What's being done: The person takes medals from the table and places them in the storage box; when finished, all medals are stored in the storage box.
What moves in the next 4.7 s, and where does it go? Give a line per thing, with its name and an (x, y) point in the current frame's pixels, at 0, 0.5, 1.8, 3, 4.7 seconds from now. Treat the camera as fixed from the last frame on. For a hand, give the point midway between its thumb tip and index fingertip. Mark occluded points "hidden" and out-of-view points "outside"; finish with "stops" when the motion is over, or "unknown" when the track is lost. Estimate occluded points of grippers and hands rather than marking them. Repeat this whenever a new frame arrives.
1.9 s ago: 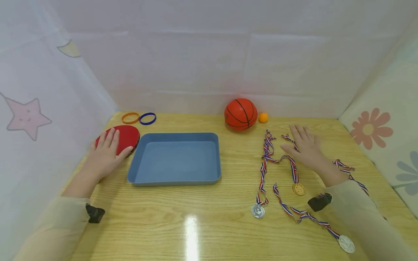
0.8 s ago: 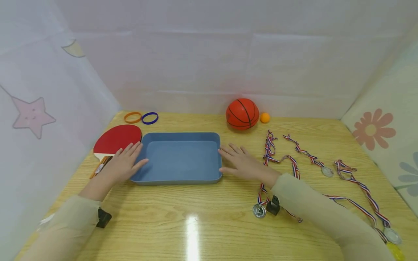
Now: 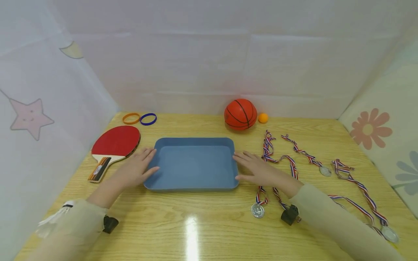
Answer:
blue plastic tray: (193, 165) (201, 173) stops
silver medal with striped ribbon: (325, 171) (325, 171) (325, 171) (325, 170) (310, 135)
right hand: (229, 167) (239, 176) (265, 166) (316, 170) (306, 130)

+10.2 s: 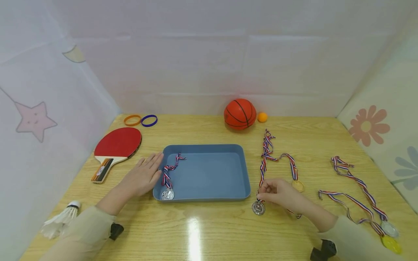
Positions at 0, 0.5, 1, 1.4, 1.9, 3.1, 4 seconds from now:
silver medal with striped ribbon: (259, 208) (257, 208) (258, 208) (262, 197) (271, 184) (285, 128) (277, 94)
right hand: (254, 197) (253, 204) (256, 204) (261, 193) (267, 177) (280, 119) (272, 82)

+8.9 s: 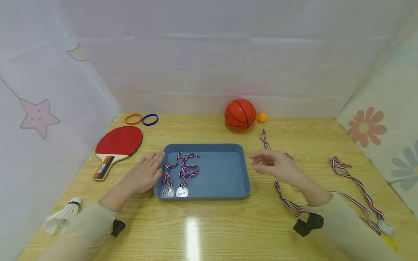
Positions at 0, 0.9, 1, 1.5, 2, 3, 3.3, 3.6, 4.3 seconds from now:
gold medal with striped ribbon: (297, 185) (297, 185) (296, 185) (297, 183) (298, 180) (300, 165) (299, 156) (297, 141) (289, 112)
right hand: (246, 163) (290, 179) (289, 182) (289, 184) (289, 179) (295, 158) (293, 148) (289, 134) (281, 103)

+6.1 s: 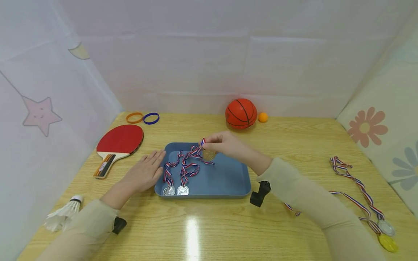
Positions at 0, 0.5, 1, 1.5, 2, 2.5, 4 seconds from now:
gold medal with striped ribbon: (209, 154) (208, 176) (200, 189) stops
right hand: (197, 148) (197, 170) (194, 182) (192, 184) (191, 185) (196, 182) (339, 183)

